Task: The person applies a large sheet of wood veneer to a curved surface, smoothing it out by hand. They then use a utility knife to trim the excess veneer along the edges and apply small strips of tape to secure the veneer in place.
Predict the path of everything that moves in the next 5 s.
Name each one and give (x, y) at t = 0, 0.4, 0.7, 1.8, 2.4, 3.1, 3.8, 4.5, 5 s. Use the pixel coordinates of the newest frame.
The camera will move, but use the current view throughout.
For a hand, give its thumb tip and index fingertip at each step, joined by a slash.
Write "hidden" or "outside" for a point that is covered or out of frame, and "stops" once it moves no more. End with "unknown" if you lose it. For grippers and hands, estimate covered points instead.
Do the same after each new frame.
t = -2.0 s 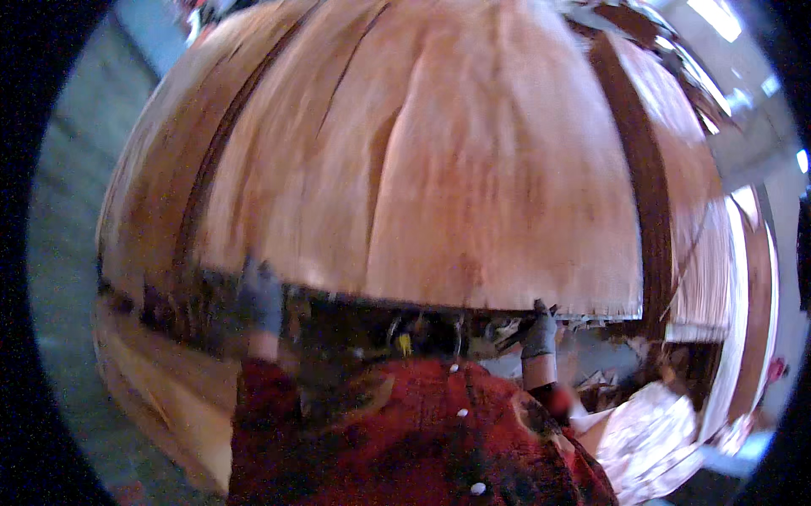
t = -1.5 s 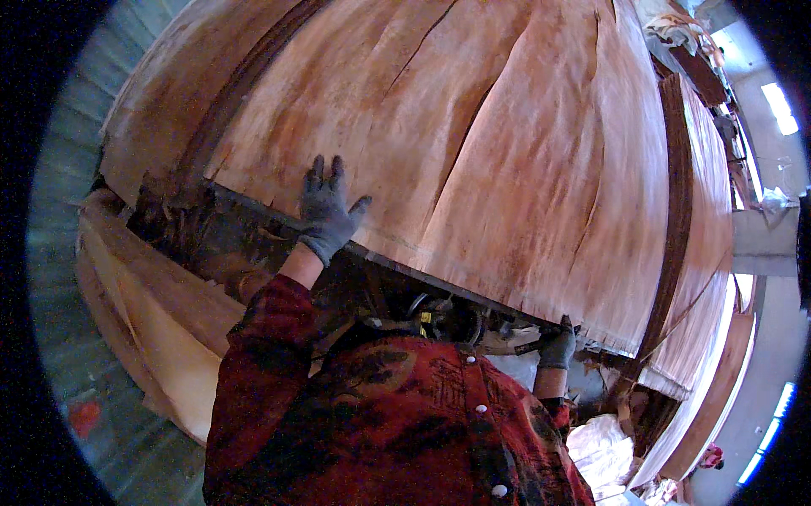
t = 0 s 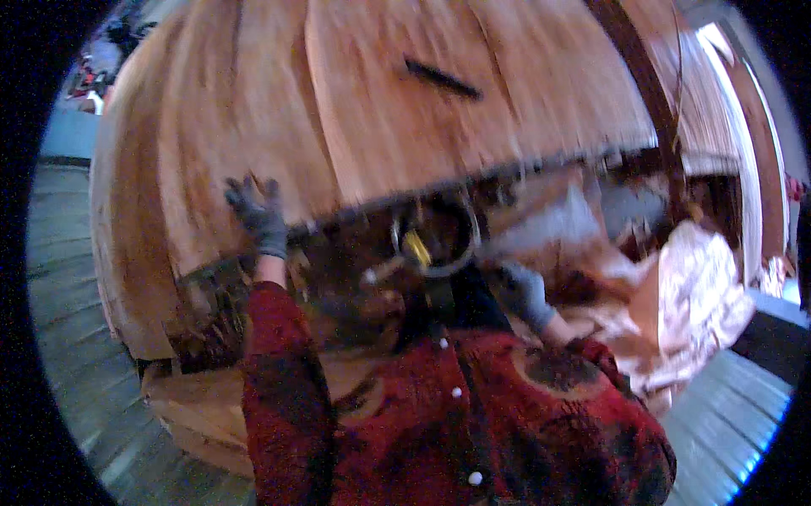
long white tape strip: hidden hidden hidden (586, 288) (615, 249) (549, 249) (521, 252) (500, 237) (516, 223)
brush with wooden handle and gold ferrule: (408, 254) (408, 254) (408, 254) (408, 254) (408, 254) (408, 254) (408, 254) (408, 254) (435, 251)
left hand: (281, 183)/(256, 172) (330, 314)/(326, 303) (340, 331)/(338, 322) (521, 273)/(535, 262) (532, 248)/(534, 245) (503, 262)/(508, 258) (496, 237)/(506, 192) (420, 248)/(417, 249) (436, 216)/(425, 214)
right hand: (497, 279)/(497, 265) (474, 265)/(476, 256) (560, 261)/(561, 258) (636, 312)/(632, 307) (531, 271)/(530, 259) (511, 279)/(506, 267) (566, 253)/(556, 232) (559, 220)/(558, 201) (449, 269)/(446, 234)

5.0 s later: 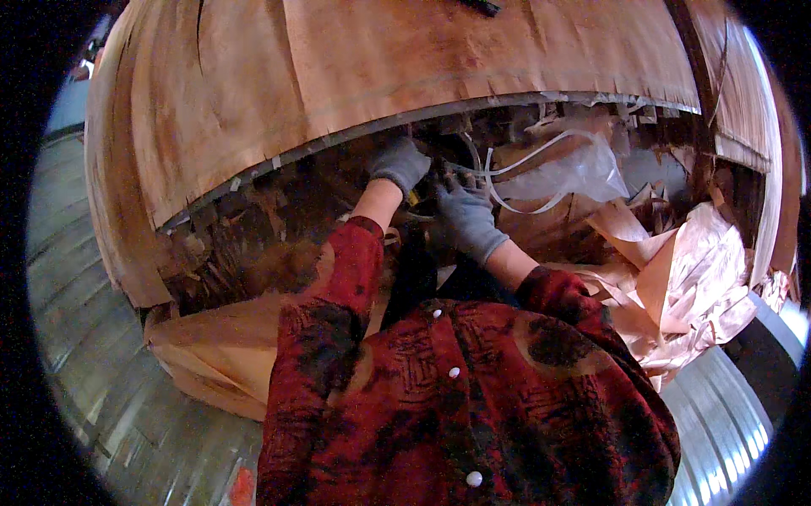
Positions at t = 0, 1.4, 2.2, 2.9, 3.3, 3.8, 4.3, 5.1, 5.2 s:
long white tape strip: (520, 164) (363, 189) (252, 351) (293, 295) (271, 287) (277, 254) (440, 192) (396, 0) (390, 3)
brush with wooden handle and gold ferrule: (416, 197) (433, 188) hidden hidden hidden hidden (409, 197) stops
left hand: (422, 153)/(411, 149) (233, 266)/(226, 267) (293, 320)/(292, 313) (293, 285)/(284, 234) (307, 305)/(312, 290) (291, 296)/(297, 279) (248, 250)/(247, 240) (315, 37)/(296, 4) (317, 41)/(299, 6)
right hand: (436, 216)/(432, 175) (434, 186)/(431, 163) (416, 197)/(396, 184) (246, 283)/(253, 282) (230, 280)/(234, 276) (279, 261)/(276, 250) (750, 126)/(754, 119) outside outside

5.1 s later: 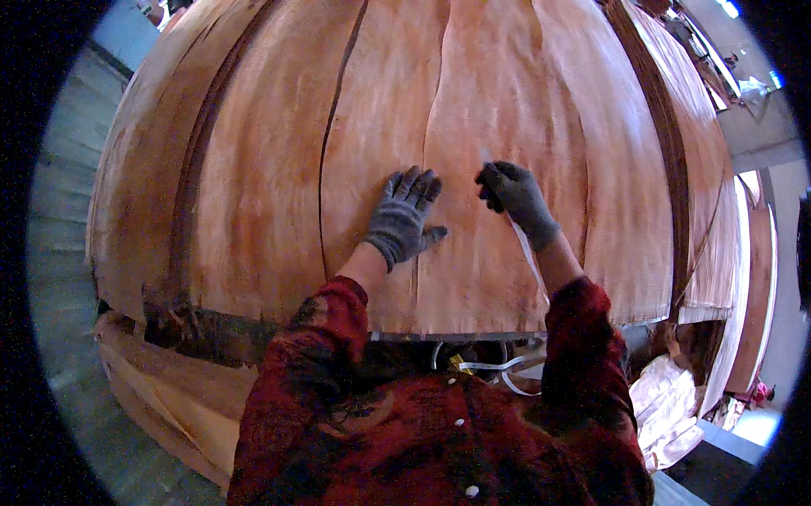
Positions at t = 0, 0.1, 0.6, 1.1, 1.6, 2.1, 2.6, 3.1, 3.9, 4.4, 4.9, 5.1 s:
long white tape strip: (527, 250) (515, 239) (486, 361) (516, 228) (520, 230) (514, 270) (463, 369) (420, 380) (463, 286) (461, 326) (414, 329) (408, 342)
left hand: (443, 228)/(438, 183) (443, 231)/(440, 186) (430, 157)/(429, 114) (417, 156)/(431, 129) (409, 194)/(412, 146) (440, 171)/(418, 142) (324, 201)/(313, 168) (336, 202)/(332, 163) (333, 224)/(334, 177) (358, 204)/(339, 171) (225, 294)/(232, 273) (172, 290)/(177, 274)
right hand: (486, 165)/(480, 180) (457, 146)/(456, 163) (431, 132)/(456, 145) (431, 203)/(434, 215) (435, 205)/(451, 219) (433, 255)/(430, 251) (424, 204)/(422, 210) (344, 167)/(374, 168) (348, 233)/(367, 231) (344, 281)/(352, 279) (315, 201)/(321, 206) (340, 204)/(350, 206)

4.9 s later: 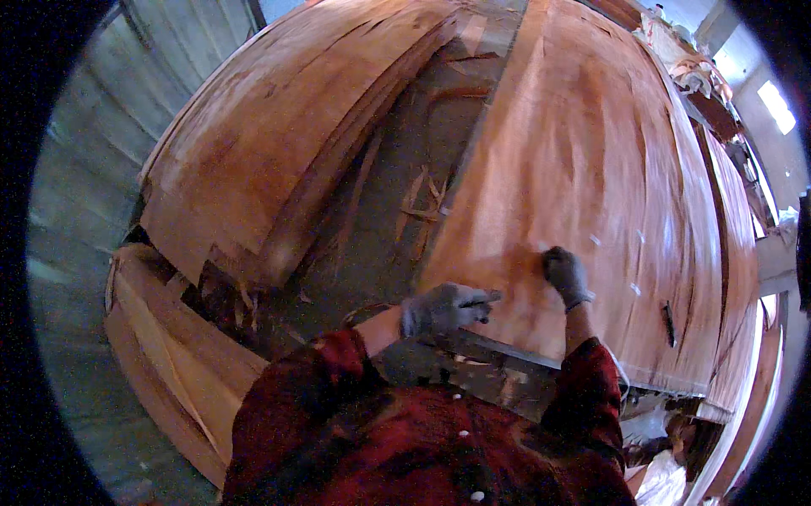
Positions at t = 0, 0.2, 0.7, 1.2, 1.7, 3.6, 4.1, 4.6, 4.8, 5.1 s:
long white tape strip: (617, 367) (605, 378) (602, 341) (576, 259) (567, 150) (554, 72) (553, 81) (529, 89) (527, 88) (534, 77)
left hand: (483, 315)/(499, 296) (370, 287)/(382, 270) (372, 183)/(389, 175) (362, 97)/(371, 98) (509, 51)/(525, 39) (530, 54)/(546, 46) (543, 66)/(559, 53) (587, 93)/(608, 91) (587, 95)/(607, 97) (592, 89)/(604, 92)
right hand: (551, 255)/(550, 261) (560, 264)/(565, 268) (550, 270)/(551, 280) (543, 192)/(539, 194) (540, 123)/(536, 125) (536, 65)/(539, 74) (565, 73)/(562, 78) (585, 110)/(582, 118) (586, 113)/(584, 120) (585, 102)/(581, 107)

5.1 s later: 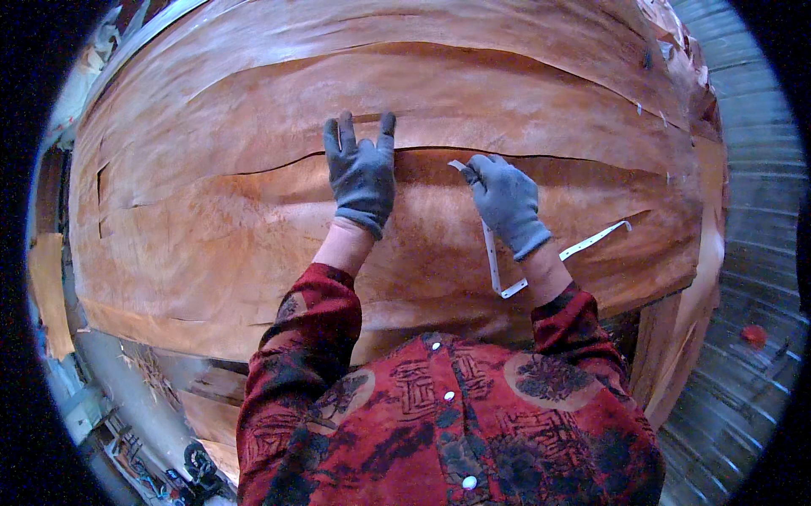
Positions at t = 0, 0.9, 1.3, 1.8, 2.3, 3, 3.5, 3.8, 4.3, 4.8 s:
long white tape strip: (501, 291) (491, 262) (500, 272) (496, 270) (518, 282) (529, 271) (566, 223) (554, 143) (560, 168) (538, 157)
left hand: (375, 147)/(379, 117) (406, 158)/(398, 117) (422, 164)/(434, 135) (432, 176)/(446, 146) (431, 179)/(446, 154) (545, 190)/(564, 168) (506, 85)/(512, 48) (505, 87)/(507, 51) (524, 89)/(531, 70) (395, 64)/(387, 24)
right hand: (464, 169)/(477, 175) (429, 147)/(445, 160) (441, 152)/(466, 163) (450, 153)/(464, 157) (525, 178)/(521, 195) (557, 193)/(552, 207) (563, 105)/(556, 114) (517, 62)/(519, 81) (536, 85)/(539, 95) (490, 88)/(488, 102)

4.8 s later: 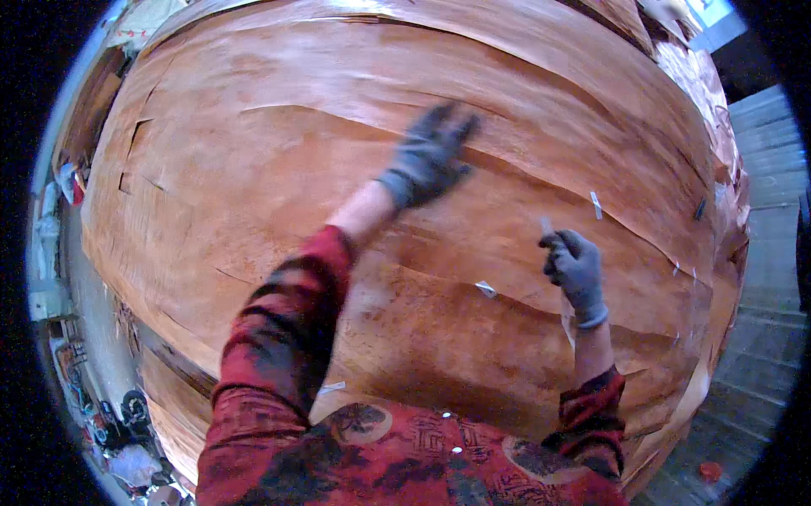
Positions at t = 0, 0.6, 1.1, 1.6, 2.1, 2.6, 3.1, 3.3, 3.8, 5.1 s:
long white tape strip: (566, 316) (460, 225) (416, 229) (486, 304) (371, 341) (339, 256) (274, 250) (263, 283) (266, 368) (255, 359)
left hand: (468, 166)/(477, 120) (377, 143)/(384, 107) (401, 153)/(413, 132) (266, 236)/(242, 202) (257, 226)/(252, 196) (278, 230)/(279, 195) (275, 222)/(281, 195) (197, 251)/(178, 220) (197, 304)/(185, 278) (229, 343)/(235, 337)
right hand: (550, 232)/(542, 243) (395, 132)/(418, 144) (391, 184)/(398, 188) (512, 249)/(496, 241) (278, 241)/(283, 253) (308, 202)/(326, 209) (270, 252)/(280, 255) (255, 284)/(265, 289) (296, 422)/(284, 403) (249, 342)/(266, 346)

